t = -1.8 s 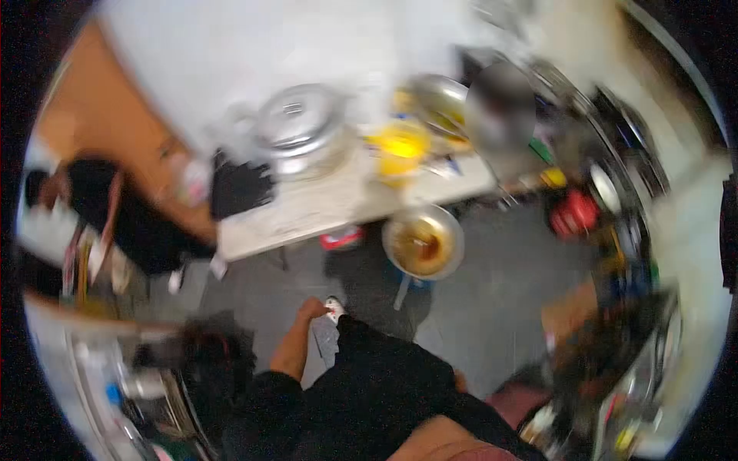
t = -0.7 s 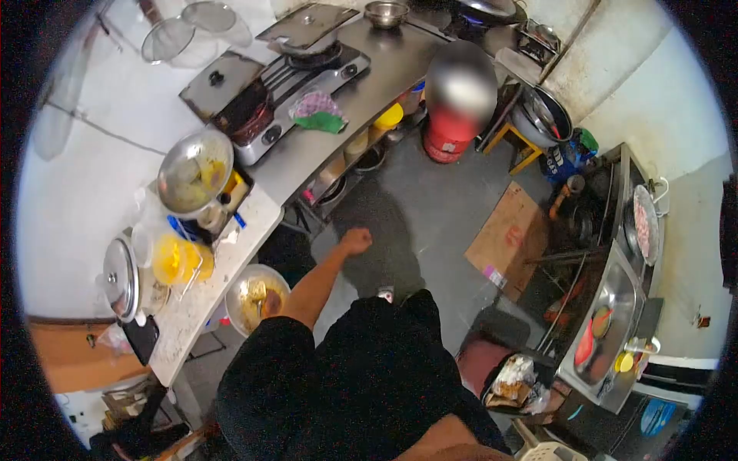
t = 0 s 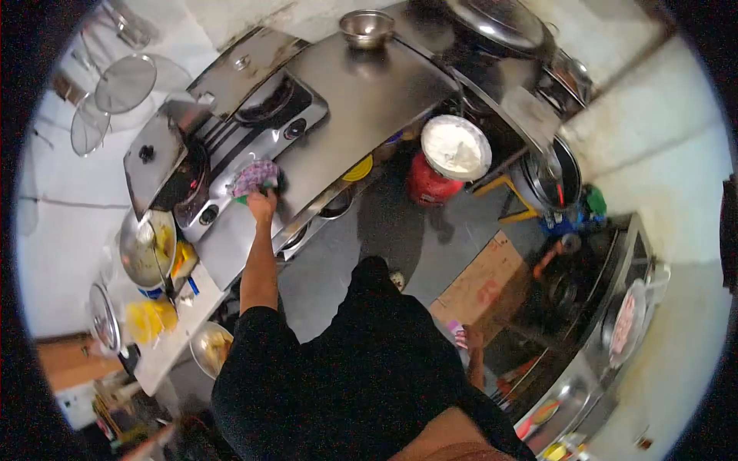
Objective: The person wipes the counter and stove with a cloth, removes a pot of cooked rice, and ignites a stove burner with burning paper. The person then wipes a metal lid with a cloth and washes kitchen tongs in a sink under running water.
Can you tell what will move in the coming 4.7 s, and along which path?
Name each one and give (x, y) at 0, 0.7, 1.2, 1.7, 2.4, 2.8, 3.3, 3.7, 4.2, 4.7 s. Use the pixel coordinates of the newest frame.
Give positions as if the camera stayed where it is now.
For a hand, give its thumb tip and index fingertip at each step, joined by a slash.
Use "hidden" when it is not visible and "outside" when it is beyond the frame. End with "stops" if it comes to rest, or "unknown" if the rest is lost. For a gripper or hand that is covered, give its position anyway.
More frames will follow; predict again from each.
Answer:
green and purple cloth: (255, 180) (413, 78) (441, 75) (432, 71) (461, 67) (434, 97) (352, 132) (308, 174) (294, 160) (271, 150)
right stove knob, black: (295, 128) (295, 128) (295, 128) (295, 128) (295, 128) (295, 128) (295, 128) (295, 128) (312, 125) (314, 124)
left hand: (272, 191)/(261, 183) (435, 105)/(431, 90) (449, 100)/(449, 93) (432, 84)/(427, 84) (465, 93)/(445, 72) (432, 121)/(424, 106) (334, 151)/(346, 137) (287, 197)/(293, 171) (268, 192)/(274, 172) (243, 174)/(254, 161)
right hand: (465, 328)/(457, 329) (493, 260)/(487, 263) (488, 266)/(481, 267) (511, 220)/(505, 223) (535, 232)/(529, 234) (527, 206)/(521, 208) (425, 76)/(422, 78) (250, 60)/(243, 55) (315, 128)/(314, 119) (254, 50)/(258, 46)

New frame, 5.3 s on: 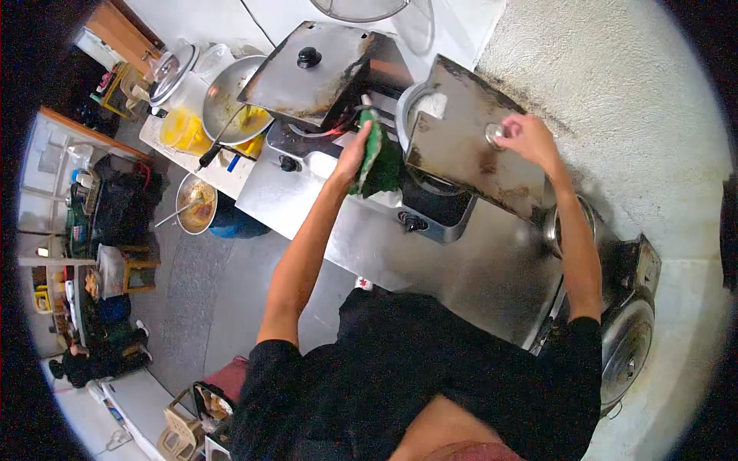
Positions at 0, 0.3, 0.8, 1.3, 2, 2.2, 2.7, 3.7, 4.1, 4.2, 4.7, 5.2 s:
green and purple cloth: (376, 157) (401, 142) (393, 156) (349, 223) (301, 288) (303, 286) (313, 274) (325, 299) (321, 295) (325, 302) (379, 276) (328, 336)
metal pot of cooked rice: (429, 124) (452, 129) (446, 137) (401, 180) (318, 231) (321, 221) (332, 198) (372, 254) (369, 249) (372, 257) (437, 228) (435, 175)
square metal lid with silver knob: (484, 138) (525, 175) (537, 241) (530, 243) (517, 188) (528, 166) (526, 119) (523, 242) (487, 301) (486, 325) (479, 315) (392, 210)
left hand: (368, 123)/(384, 135) (415, 124)/(413, 130) (405, 146)/(403, 143) (354, 206)/(352, 202) (306, 275)/(302, 272) (308, 272)/(301, 270) (315, 259)/(311, 261) (330, 286)/(321, 279) (327, 286)/(320, 277) (333, 292)/(325, 283) (397, 271)/(391, 263) (305, 326)/(318, 314)
right hand: (499, 140)/(508, 132) (542, 185)/(548, 178) (556, 237)/(560, 236) (547, 244)/(557, 238) (532, 186)/(538, 173) (537, 156)/(540, 144) (546, 108)/(549, 97) (549, 258)/(556, 250) (511, 329)/(524, 318) (507, 353)/(520, 342) (509, 340)/(522, 327) (408, 233)/(424, 221)

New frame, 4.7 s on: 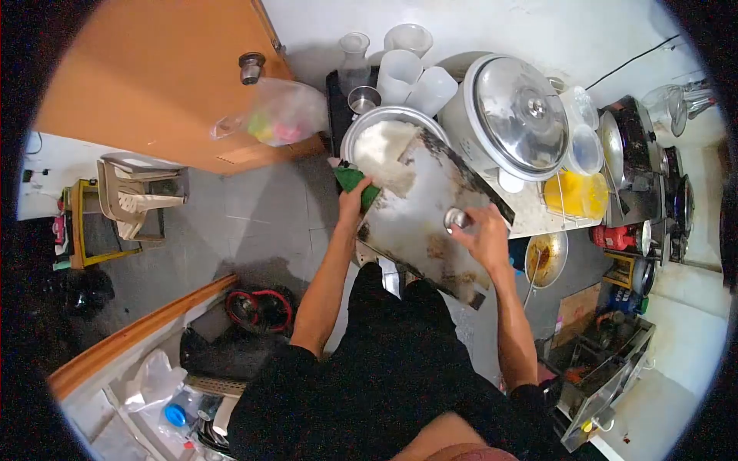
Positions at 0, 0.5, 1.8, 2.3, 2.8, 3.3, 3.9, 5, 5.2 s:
green and purple cloth: (355, 186) (319, 240) (494, 260) (550, 327) (617, 304) (614, 259) (624, 190) (628, 183) (628, 183)
metal pot of cooked rice: (392, 148) (382, 110) hidden hidden hidden hidden hidden hidden hidden
square metal lid with silver knob: (436, 217) (369, 148) (377, 145) stops
twisted piece of white paper: (577, 188) (577, 188) (577, 188) (577, 188) (577, 188) (577, 188) (577, 188) (626, 180) (631, 166)
left hand: (367, 180)/(366, 179) (299, 221)/(313, 221) (508, 235)/(517, 246) (569, 307)/(575, 316) (629, 283)/(631, 298) (619, 243)/(624, 250) (643, 197)/(633, 190) (641, 178)/(637, 175) (646, 167)/(641, 163)
right hand: (459, 227)/(469, 213) (368, 145)/(381, 141) (440, 373)/(430, 382) (522, 394)/(513, 393) (529, 401)/(522, 400) (606, 353)/(599, 354) (640, 281)/(638, 285) (641, 183)/(637, 182) (644, 168)/(641, 167)

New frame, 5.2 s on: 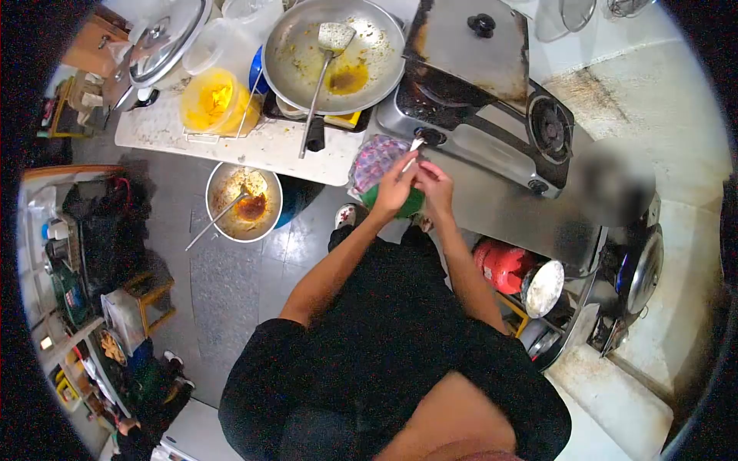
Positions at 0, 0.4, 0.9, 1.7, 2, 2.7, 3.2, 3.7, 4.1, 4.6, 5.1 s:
green and purple cloth: (384, 173) (384, 173) (384, 173) (384, 173) (384, 173) (384, 173) (384, 173) (384, 173) (384, 173) (398, 179) (522, 179)
twisted piece of white paper: (413, 152) (453, 117) (439, 112) (435, 110) (443, 114) (556, 140) (553, 140) (639, 196) (444, 189) (314, 167) (317, 165)
left hand: (414, 166)/(415, 155) (470, 130)/(468, 132) (459, 122)/(459, 123) (465, 117)/(464, 115) (470, 126)/(468, 125) (566, 148)/(563, 145) (562, 146)/(559, 145) (652, 208)/(653, 203) (452, 202)/(446, 203) (324, 165)/(317, 158) (324, 159)/(315, 155)
right hand: (418, 167)/(418, 162) (481, 133)/(476, 131) (538, 187)/(533, 186) (548, 194)/(536, 199) (555, 194)/(540, 197) (554, 192)/(546, 198) (553, 193)/(549, 202) (556, 216)/(549, 221) (509, 203)/(509, 203) (403, 195)/(398, 175) (549, 168)/(538, 159)

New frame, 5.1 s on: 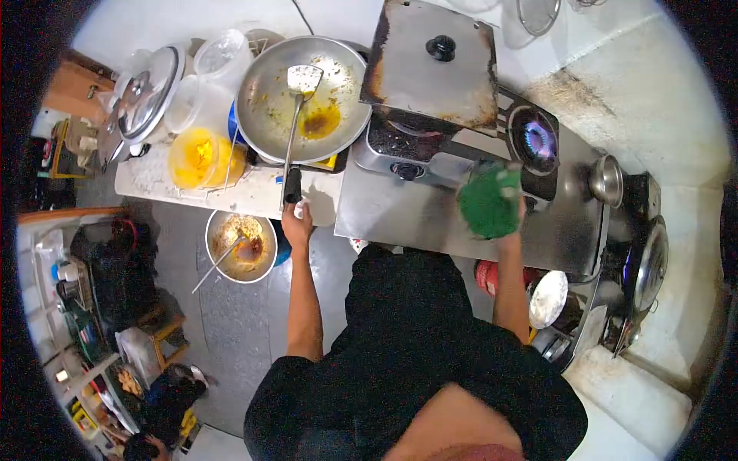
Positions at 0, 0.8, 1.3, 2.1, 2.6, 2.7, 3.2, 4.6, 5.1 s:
green and purple cloth: (490, 201) (482, 82) (486, 93) (525, 131) (525, 134) (523, 132) (524, 128) (553, 136) (560, 150)
square metal lid with black knob: (435, 61) (427, 64) (441, 67) (488, 95) (493, 99) (492, 98) (496, 96) (522, 107) (534, 113)
blackened cooking pot: (417, 120) hidden hidden (450, 146) hidden hidden hidden hidden hidden
twisted piece of white paper: (301, 209) (303, 194) stops
left hand: (306, 204)/(298, 201) (406, 180)/(405, 190) (410, 185)/(400, 182) (392, 215)/(388, 216) (394, 216)/(389, 217) (395, 216)/(391, 216) (393, 217)/(389, 219) (391, 223)/(388, 225) (397, 224)/(393, 225)
right hand: (513, 189)/(503, 182) (485, 70)/(480, 67) (498, 80)/(494, 73) (536, 120)/(531, 116) (539, 126)/(534, 118) (538, 126)/(533, 117) (538, 121)/(535, 112) (564, 125)/(558, 119) (573, 138)/(567, 130)

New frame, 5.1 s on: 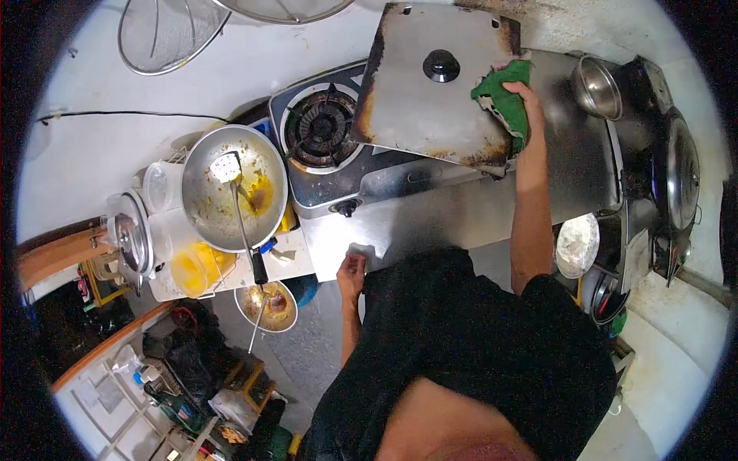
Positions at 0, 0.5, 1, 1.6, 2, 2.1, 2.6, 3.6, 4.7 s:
green and purple cloth: (503, 100) (542, 108) (551, 64) (557, 76) (609, 164) (579, 188) (484, 185) (393, 77) (484, 196)
square metal lid with black knob: (438, 83) (486, 82) (499, 66) (510, 72) (507, 66) stops
oily steel wok with black handle: (234, 189) (234, 189) (234, 189) (234, 189) (234, 189) (234, 189) (234, 189) (235, 196) (319, 120)
metal spatula: (233, 192) (233, 192) (233, 192) (233, 192) (233, 192) (233, 192) (233, 192) (227, 206) (309, 128)
left hand: (363, 257)/(361, 258) (369, 259)/(366, 259) (371, 270)/(367, 271) (377, 274)/(373, 274) (371, 269)/(367, 268) (368, 270)/(365, 269) (257, 295)/(276, 283) (255, 270)/(263, 265) (306, 218)/(325, 217)
right hand: (506, 84)/(496, 76) (556, 100)/(546, 92) (550, 54)/(540, 59) (563, 66)/(556, 68) (622, 153)/(614, 144) (597, 176)/(590, 166) (495, 177)/(495, 166) (378, 76)/(390, 56) (475, 201)/(478, 195)

